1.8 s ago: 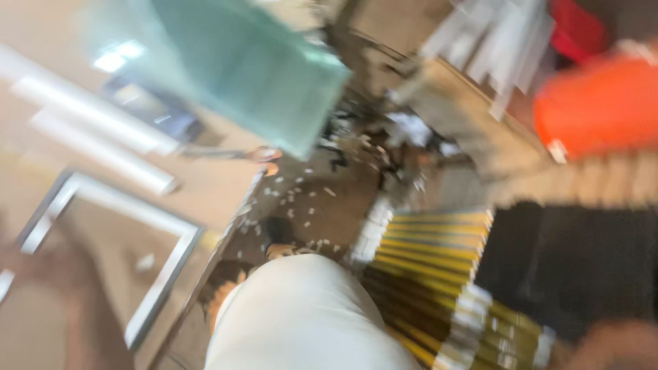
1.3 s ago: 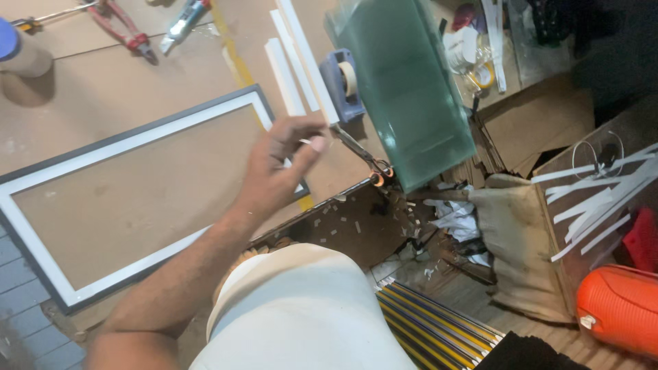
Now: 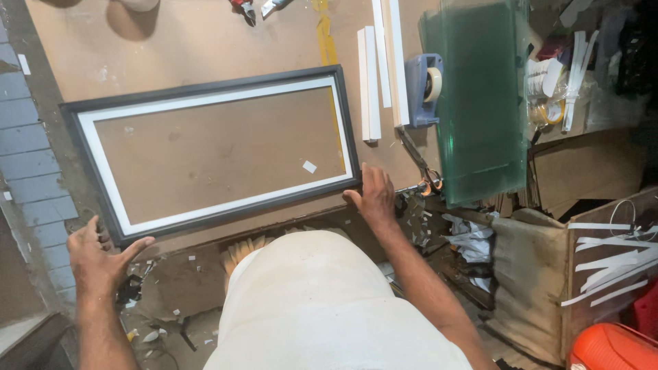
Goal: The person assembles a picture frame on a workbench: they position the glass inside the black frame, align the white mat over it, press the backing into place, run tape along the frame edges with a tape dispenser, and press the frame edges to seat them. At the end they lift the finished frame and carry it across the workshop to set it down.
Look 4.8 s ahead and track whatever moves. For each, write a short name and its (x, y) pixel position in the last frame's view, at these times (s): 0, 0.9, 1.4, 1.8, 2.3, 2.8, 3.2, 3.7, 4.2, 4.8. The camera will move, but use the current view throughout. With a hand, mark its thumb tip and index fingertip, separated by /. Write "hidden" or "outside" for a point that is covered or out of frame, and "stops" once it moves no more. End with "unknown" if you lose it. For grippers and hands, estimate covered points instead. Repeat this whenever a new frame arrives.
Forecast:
black picture frame with white mat: (214, 152) (199, 138) (202, 148) (202, 148) (202, 148) (202, 148) (202, 148) (202, 148) (202, 148) (202, 153)
clear glass pane: (483, 103) (483, 103) (483, 103) (479, 121) (479, 122) (566, 147) (422, 183) (213, 162) (208, 156) (205, 155)
left hand: (156, 228)/(96, 199) (154, 233)/(117, 221) (201, 251)/(157, 243) (264, 248)/(238, 233) (263, 250)/(240, 240) (274, 217)/(268, 204) (187, 152)/(184, 133) (95, 194)/(68, 169) (107, 195)/(85, 171) (119, 196)/(76, 173)
right hand: (346, 192)/(358, 167) (350, 186)/(358, 176) (470, 194)/(510, 201) (486, 176)/(503, 199) (510, 205)/(505, 207) (638, 234)/(628, 213) (618, 242)/(623, 212) (357, 162)/(362, 139) (338, 154)/(343, 131) (336, 156)/(342, 130)

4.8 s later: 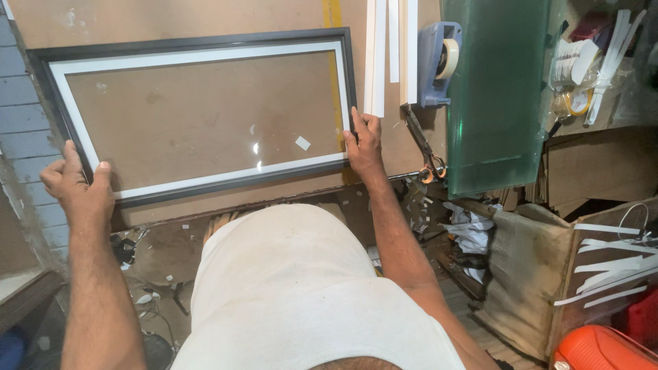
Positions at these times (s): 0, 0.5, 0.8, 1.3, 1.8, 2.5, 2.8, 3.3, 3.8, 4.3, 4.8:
long white strip: hidden hidden (412, 49) (413, 32) (201, 152) (217, 178) stops
long white strip: hidden hidden hidden hidden hidden hidden hidden hidden (410, 19) (432, 11) (167, 100)
left hand: (108, 153)/(62, 125) (111, 189)/(85, 174) (112, 188)/(83, 173) (120, 176)/(81, 159) (194, 163)/(188, 147) (129, 211)/(111, 200) (117, 207)/(81, 185) (106, 211)/(65, 186) (114, 209)/(70, 187) (131, 186)/(50, 150) (144, 113)/(129, 96)
right hand: (342, 126)/(351, 99) (353, 152)/(360, 141) (406, 101)/(421, 102) (406, 92)/(413, 96) (367, 133)/(365, 132) (345, 155)/(358, 142) (349, 168)/(357, 154) (355, 157)/(370, 149) (406, 86)/(416, 96) (415, 76)/(420, 76) (334, 66)/(346, 59)

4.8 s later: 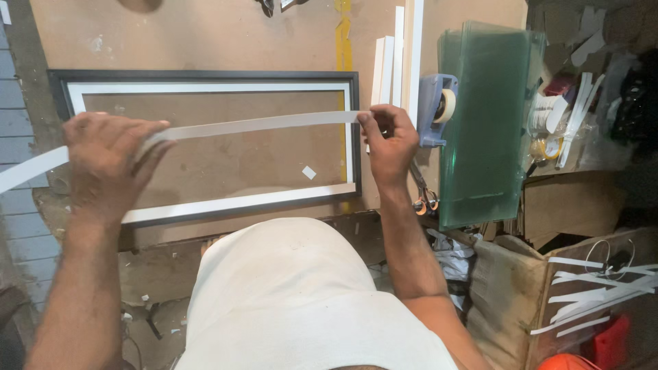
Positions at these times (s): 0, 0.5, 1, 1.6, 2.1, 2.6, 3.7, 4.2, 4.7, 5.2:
long white strip: (190, 132) (208, 92) (212, 92) (209, 83) stops
short white strip: hidden hidden hidden (386, 87) (390, 91) (368, 116) (352, 137) stops
left hand: (170, 144)/(158, 129) (106, 115)/(88, 90) (105, 115)/(92, 86) (96, 168)/(43, 144) (97, 181)/(56, 157) (316, 165)/(315, 147) (341, 167)/(343, 143) stops
right hand: (356, 113)/(367, 107) (326, 92)/(343, 76) (314, 105)/(337, 78) (384, 132)/(389, 144) (384, 136)/(392, 143) (354, 168)/(353, 167) (344, 181)/(352, 177) (348, 184)/(356, 180) (435, 132)/(438, 136) (442, 137)/(435, 141)

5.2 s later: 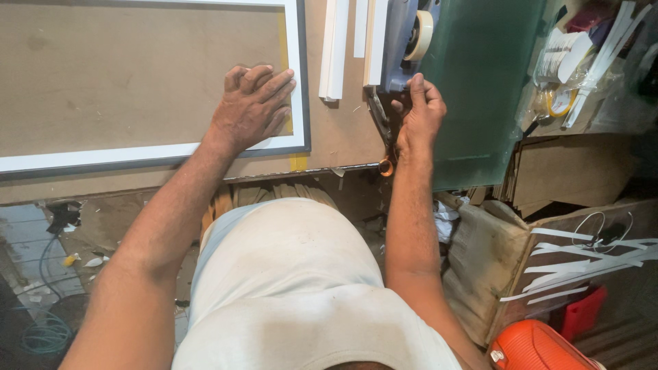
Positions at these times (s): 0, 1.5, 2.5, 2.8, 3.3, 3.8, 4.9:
left hand: (286, 110)/(289, 82) (282, 140)/(293, 78) (281, 143)/(291, 79) (281, 144)/(290, 79) (281, 144)/(291, 83) (282, 142)/(292, 84) (296, 103)/(293, 79)
right hand: (419, 74)/(410, 81) (311, 141)/(308, 127) (299, 140)/(316, 122) (290, 144)/(305, 128) (349, 107)/(367, 102) (417, 66)/(408, 75) (410, 97)/(415, 103)

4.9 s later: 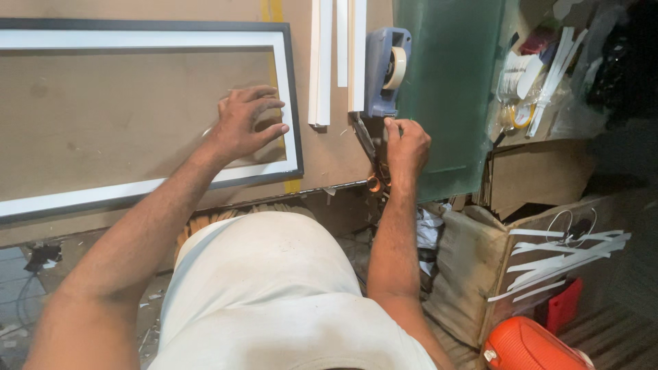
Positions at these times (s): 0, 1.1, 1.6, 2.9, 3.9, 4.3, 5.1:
left hand: (283, 129)/(279, 107) (280, 72)/(261, 47) (282, 75)/(261, 48) (281, 72)/(269, 36) (285, 73)/(270, 34) (281, 76)/(271, 34) (187, 180)/(164, 160)
right hand: (387, 118)/(392, 123) (300, 58)/(303, 38) (269, 35)/(277, 17) (292, 56)/(276, 28) (396, 106)/(388, 113) (392, 109)/(394, 112) (317, 89)/(344, 69)

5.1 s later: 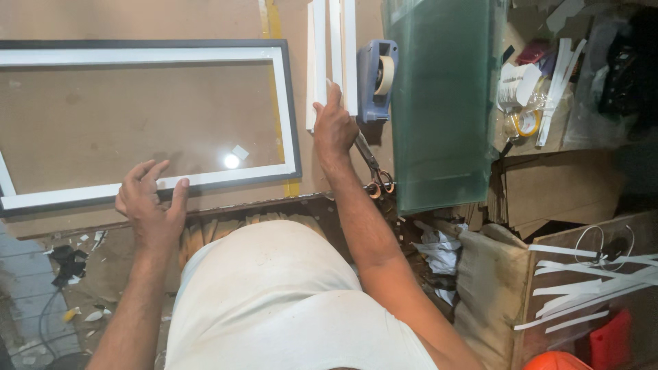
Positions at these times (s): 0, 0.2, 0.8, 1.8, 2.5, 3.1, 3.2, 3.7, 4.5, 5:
short white strip: (320, 57) (317, 57) (130, 113) outside outside outside stops
left hand: (188, 184)/(168, 164) (166, 190)/(147, 172) (106, 160)/(120, 136) outside outside (5, 191)/outside (6, 194)/outside (16, 193)/(2, 157) (13, 203)/outside (25, 211)/(1, 158)
right hand: (312, 100)/(336, 81) (323, 104)/(347, 84) (151, 185)/(164, 157) outside outside (54, 196)/(59, 185) (37, 203)/(45, 177) (15, 203)/(13, 181) (8, 201)/(34, 180) outside/(26, 189)

